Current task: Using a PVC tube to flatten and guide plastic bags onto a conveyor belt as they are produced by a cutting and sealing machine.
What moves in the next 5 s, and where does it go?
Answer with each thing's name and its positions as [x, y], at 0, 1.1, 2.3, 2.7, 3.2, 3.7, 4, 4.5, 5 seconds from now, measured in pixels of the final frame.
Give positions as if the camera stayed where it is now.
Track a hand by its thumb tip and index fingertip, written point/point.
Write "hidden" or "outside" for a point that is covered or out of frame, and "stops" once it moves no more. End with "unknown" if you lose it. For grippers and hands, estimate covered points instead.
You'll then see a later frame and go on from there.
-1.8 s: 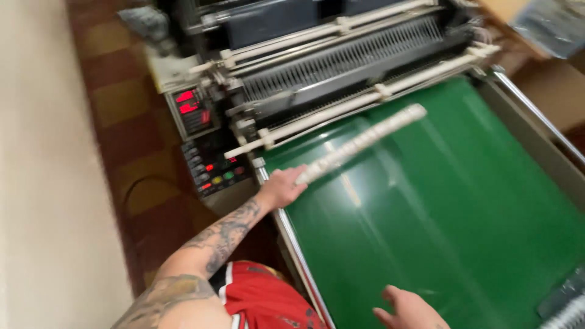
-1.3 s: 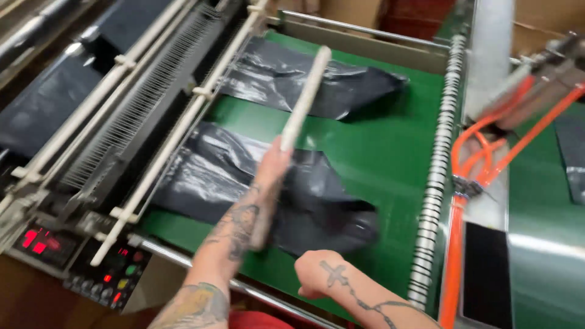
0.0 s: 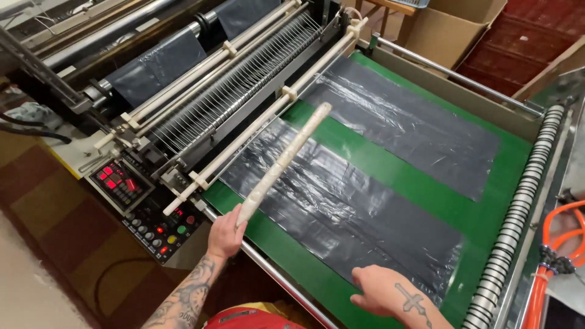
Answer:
long white wrapped PVC tube: [251, 203] [396, 202] [253, 153] [372, 181] [336, 183] [252, 200] [263, 155] [417, 211] [282, 203]
left hand: [244, 222]/[241, 205] [398, 206]/[394, 202] [254, 168]/[244, 149] [376, 186]/[372, 184] [335, 187]/[335, 189] [249, 221]/[241, 202] [263, 172]/[255, 151] [419, 219]/[418, 209] [278, 219]/[277, 197]
right hand: [354, 298]/[360, 287] [355, 314]/[364, 290] [348, 301]/[357, 284] [348, 292]/[352, 278] [351, 322]/[369, 315] [349, 318]/[362, 307] [338, 303]/[347, 286] [362, 308]/[364, 311] [348, 310]/[358, 301]

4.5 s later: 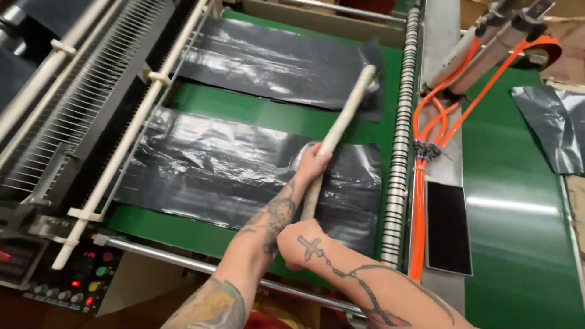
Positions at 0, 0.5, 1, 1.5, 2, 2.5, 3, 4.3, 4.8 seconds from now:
long white wrapped PVC tube: [326, 149] [189, 195] [153, 187] [275, 134] [260, 151] [144, 201] [198, 119] [133, 174] [269, 130]
left hand: [329, 155]/[328, 146] [190, 213]/[182, 192] [159, 205]/[143, 186] [283, 139]/[272, 127] [259, 156]/[264, 158] [150, 220]/[132, 207] [205, 128]/[193, 118] [141, 195]/[120, 177] [277, 135]/[263, 123]
right hand: [292, 259]/[295, 260] [277, 267]/[286, 254] [278, 267]/[282, 249] [283, 250]/[281, 241] [291, 262]/[297, 268] [278, 268]/[287, 256] [251, 260]/[250, 236] [276, 271]/[282, 254] [272, 251]/[271, 227]

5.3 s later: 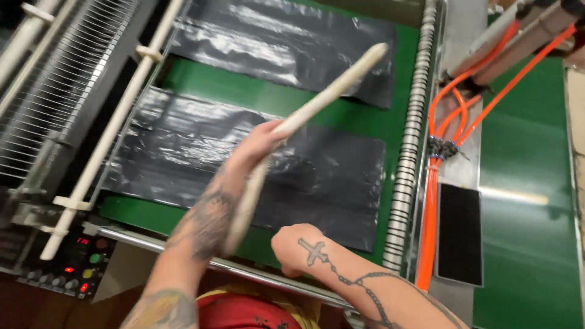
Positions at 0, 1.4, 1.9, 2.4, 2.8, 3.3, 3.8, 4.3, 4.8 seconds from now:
long white wrapped PVC tube: [287, 128] [333, 143] [293, 133] [249, 122] [211, 113] [269, 153] [144, 212] [135, 147] [332, 140]
left hand: [289, 134]/[294, 128] [331, 155]/[329, 148] unknown
right hand: [291, 261]/[299, 267] [282, 272]/[285, 269] unknown

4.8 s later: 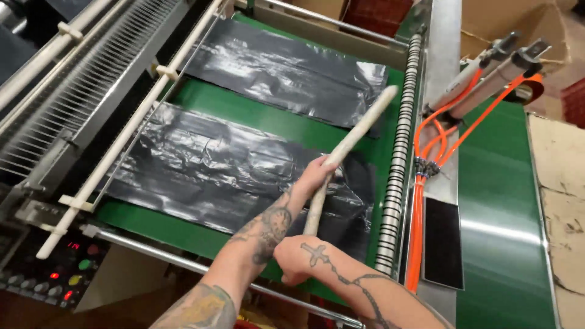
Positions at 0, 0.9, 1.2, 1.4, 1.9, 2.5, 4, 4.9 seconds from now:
long white wrapped PVC tube: [334, 161] [156, 200] [154, 201] [161, 202] [161, 200] [161, 198] [342, 156] [186, 221]
left hand: [335, 165]/[335, 161] [162, 218]/[146, 198] [161, 219]/[144, 200] [165, 219]/[152, 199] [166, 218]/[153, 198] [163, 217]/[149, 199] [339, 159]/[341, 160] [184, 242]/[175, 222]
right hand: [286, 279]/[294, 269] [284, 271]/[295, 262] [285, 271]/[293, 260] [281, 273]/[291, 264] [282, 272]/[292, 260] [282, 270]/[291, 257] [291, 299]/[294, 289] [282, 269]/[285, 254]

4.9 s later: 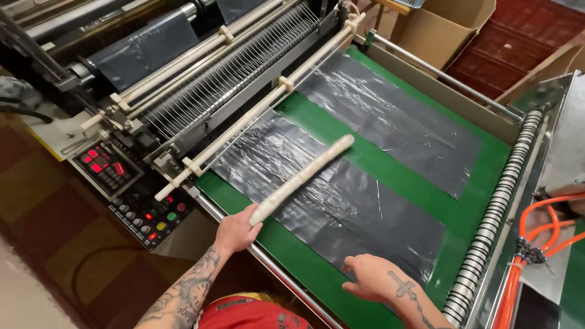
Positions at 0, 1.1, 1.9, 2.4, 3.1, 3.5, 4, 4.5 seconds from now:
long white wrapped PVC tube: [266, 207] [370, 180] [258, 193] [252, 152] [400, 215] [255, 192] [251, 156] [387, 201]
left hand: [259, 224]/[257, 204] [372, 185]/[368, 178] [254, 207]/[253, 183] [253, 169]/[245, 147] [395, 214]/[398, 214] [253, 211]/[251, 188] [254, 172]/[242, 152] [393, 205]/[383, 194]
right hand: [346, 285]/[350, 273] [346, 300]/[355, 299] [344, 293]/[355, 288] [327, 289]/[342, 268] [333, 311]/[338, 309] [345, 289]/[349, 281] [336, 286]/[341, 268] [347, 283]/[356, 273]

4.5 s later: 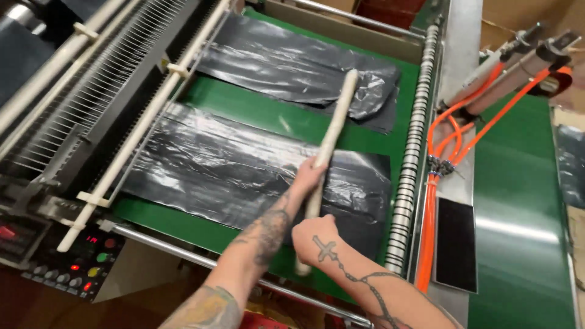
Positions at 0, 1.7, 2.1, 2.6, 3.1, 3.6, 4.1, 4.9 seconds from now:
long white wrapped PVC tube: [322, 160] [336, 134] [289, 152] [160, 175] [222, 120] [340, 158] [168, 191] [279, 147]
left hand: [327, 162]/[317, 154] [330, 147]/[339, 154] [289, 157]/[293, 153] [165, 194]/[148, 174] [229, 133]/[216, 119] [337, 159]/[339, 162] [175, 211]/[159, 189] [282, 152]/[276, 143]
right hand: [298, 255]/[305, 241] [300, 279]/[307, 278] [299, 277]/[309, 275] [293, 268]/[299, 256] [259, 264]/[263, 237] [261, 262]/[274, 258] [283, 265]/[292, 249] [271, 262]/[271, 236]

